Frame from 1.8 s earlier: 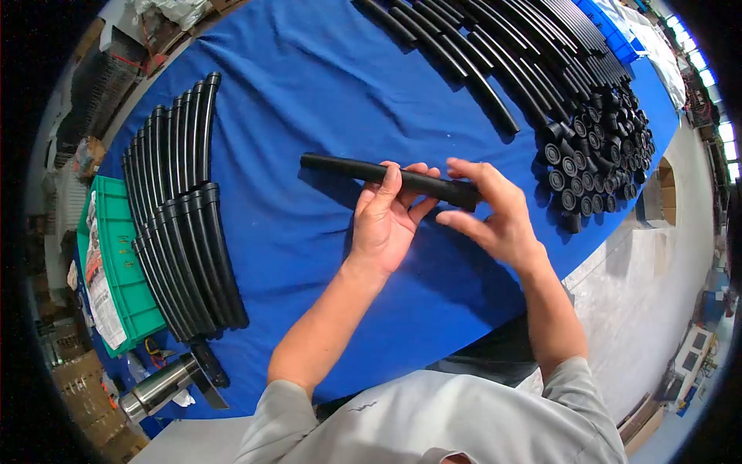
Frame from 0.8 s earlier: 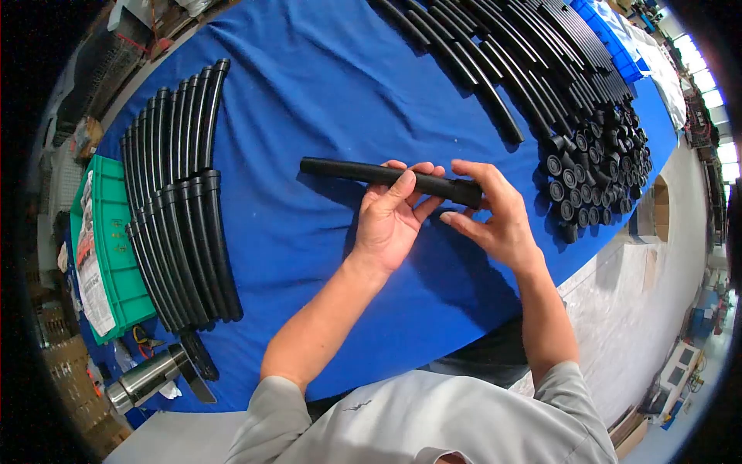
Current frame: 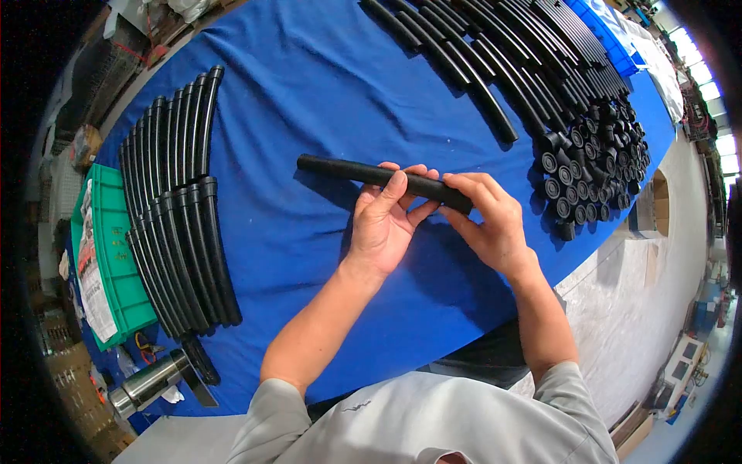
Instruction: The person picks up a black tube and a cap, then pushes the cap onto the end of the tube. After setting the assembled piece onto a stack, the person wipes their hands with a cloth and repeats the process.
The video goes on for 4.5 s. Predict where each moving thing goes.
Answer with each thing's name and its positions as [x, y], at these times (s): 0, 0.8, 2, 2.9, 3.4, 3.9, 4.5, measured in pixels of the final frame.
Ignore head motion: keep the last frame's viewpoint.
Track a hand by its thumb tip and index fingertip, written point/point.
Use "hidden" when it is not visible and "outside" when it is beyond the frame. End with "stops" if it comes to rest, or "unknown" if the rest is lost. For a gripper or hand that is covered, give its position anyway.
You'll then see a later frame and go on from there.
left hand: [397, 175]/[396, 168] [400, 177]/[397, 170] [379, 166]/[382, 157] [382, 168]/[387, 162] stops
right hand: [445, 214]/[451, 174] [444, 218]/[450, 177] [441, 208]/[443, 179] [438, 212]/[440, 182] [436, 209]/[437, 184] [444, 210]/[442, 179] [439, 211]/[439, 176]

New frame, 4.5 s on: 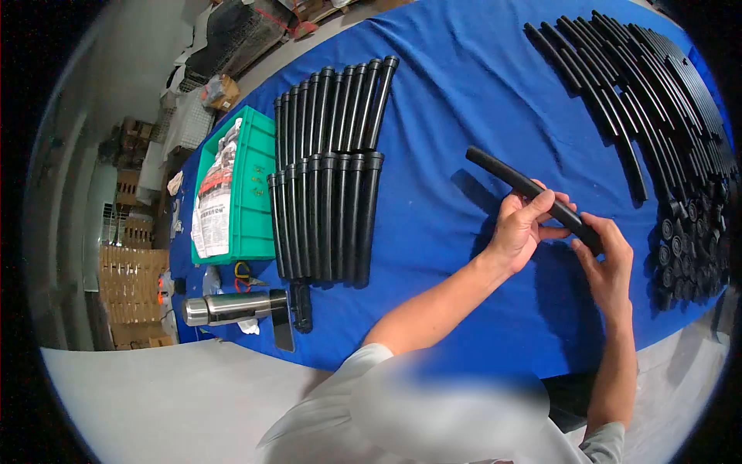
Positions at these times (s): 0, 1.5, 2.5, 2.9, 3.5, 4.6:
black tube: [529, 189] [335, 86] hidden hidden hidden hidden
black round cap: [591, 239] [342, 60] hidden hidden hidden hidden
crumpled white cloth: [248, 326] [248, 326] [248, 326] [248, 326] [244, 359] [409, 403]
left hand: [547, 190]/[546, 194] [338, 95]/[327, 95] [294, 251]/[284, 256] [236, 333]/[228, 330] [244, 361]/[241, 353] [395, 390]/[394, 372]
right hand: [577, 245]/[585, 215] [608, 228]/[600, 196] [591, 229]/[577, 215] [598, 249]/[583, 232] [475, 384]/[478, 357] [442, 406]/[434, 393]

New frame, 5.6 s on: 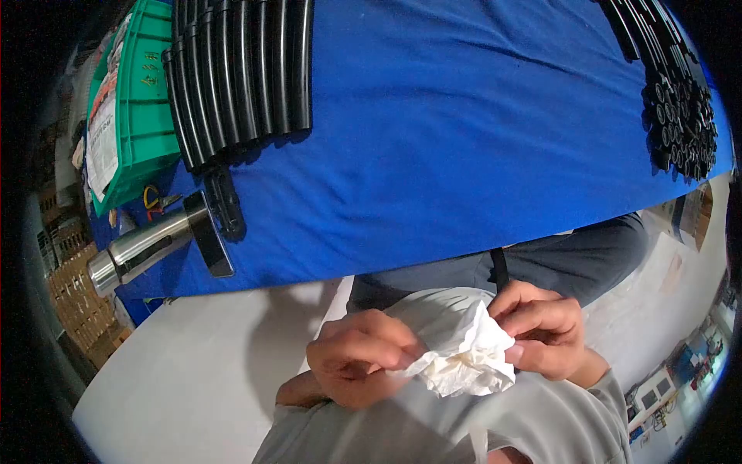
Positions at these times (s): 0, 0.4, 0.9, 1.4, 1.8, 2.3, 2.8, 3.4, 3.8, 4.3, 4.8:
crumpled white cloth: [464, 355] [454, 326] [239, 287] [161, 260] [169, 270] stops
black tube: outside outside outside outside outside outside outside [538, 17] [546, 25] stops
black round cap: hidden hidden hidden hidden [665, 163] [665, 163] [665, 163] [665, 163] [665, 161] [655, 136] [619, 61]
left hand: [409, 369]/[401, 356] [408, 340]/[401, 328] [248, 311]/[232, 305] [167, 270]/[155, 266] [274, 213]/[272, 263] unknown
right hand: [502, 356]/[490, 341] [486, 337]/[476, 311] [354, 339]/[327, 308] [537, 225]/[522, 197] [594, 106]/[594, 93] [617, 124]/[615, 116] [620, 123]/[618, 117] [628, 112]/[629, 105] [664, 167]/[680, 165] [656, 148]/[666, 110] [615, 67]/[627, 45]

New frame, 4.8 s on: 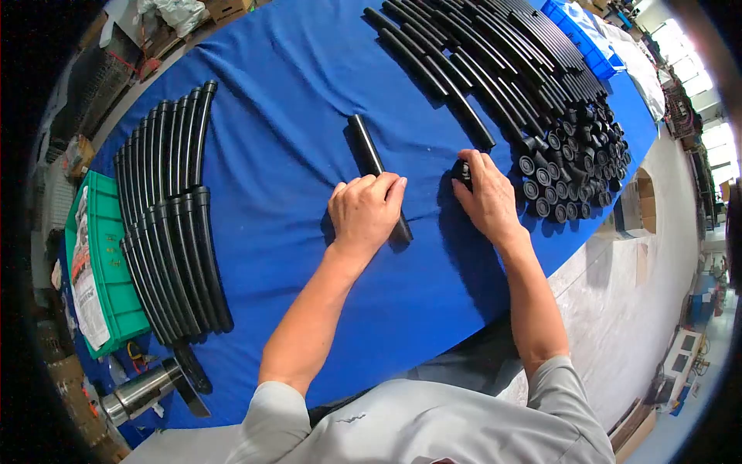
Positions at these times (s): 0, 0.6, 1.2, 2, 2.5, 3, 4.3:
black tube: [380, 177] [368, 185] [391, 295] [382, 296] [320, 256] [404, 291] [371, 188]
left hand: [402, 181]/[393, 183] [380, 175]/[375, 170] [362, 304]/[355, 282] [346, 319]/[348, 286] [384, 277]/[359, 223] [380, 314]/[381, 282] [376, 185]/[395, 172]
right hand: [458, 183]/[465, 151] [406, 227]/[408, 193] [424, 309]/[397, 284] [420, 306]/[411, 295] [404, 265]/[383, 260] [437, 316]/[413, 284] [442, 213]/[452, 168]

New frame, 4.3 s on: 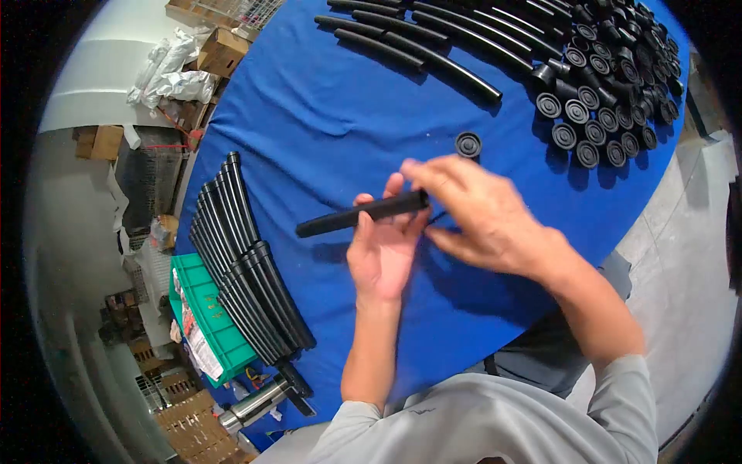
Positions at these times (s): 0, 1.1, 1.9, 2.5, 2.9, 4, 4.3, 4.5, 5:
black tube: [363, 213] [335, 212] [340, 212] [337, 216] [336, 206] [363, 179] stops
black round cap: [468, 145] [425, 212] [427, 190] [425, 193] [424, 189] [439, 188] hidden hidden hidden
left hand: [357, 216]/[369, 195] [338, 225]/[339, 196] [365, 207]/[356, 194] [368, 206]/[358, 196] [367, 200]/[359, 189] [357, 172]/[360, 165] [354, 173]/[361, 160] [360, 172]/[362, 160] [356, 176]/[356, 165]
right hand: [429, 223]/[414, 173] [441, 206]/[401, 188] [422, 207]/[417, 177] [418, 209]/[414, 180] [417, 206]/[417, 178] [425, 200]/[419, 175] [424, 201]/[415, 173] [425, 201]/[417, 173] [414, 206]/[416, 180]

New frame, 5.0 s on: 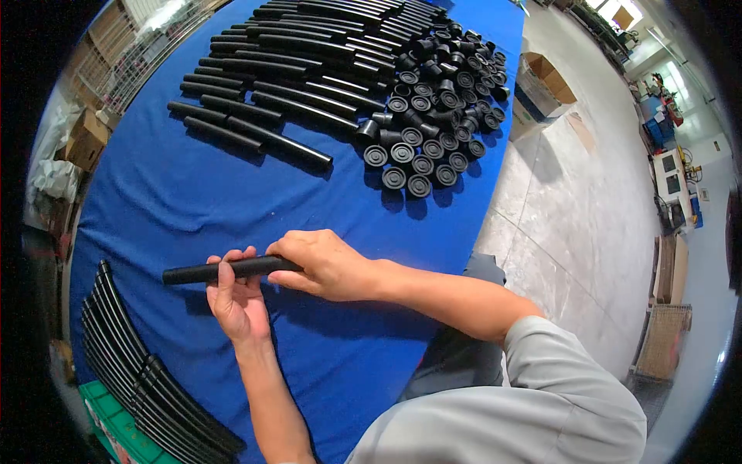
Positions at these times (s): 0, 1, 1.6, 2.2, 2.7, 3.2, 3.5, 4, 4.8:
left hand: [220, 267]/[217, 256] [225, 267]/[223, 254] [219, 262]/[233, 249] [229, 264]/[232, 247] stops
right hand: [277, 281]/[273, 257] [289, 283]/[279, 257] [282, 276]/[287, 253] [289, 281]/[294, 262] [289, 277]/[282, 249] [286, 279]/[276, 249] [284, 281]/[278, 259] [288, 274]/[278, 245] [293, 281]/[284, 256]

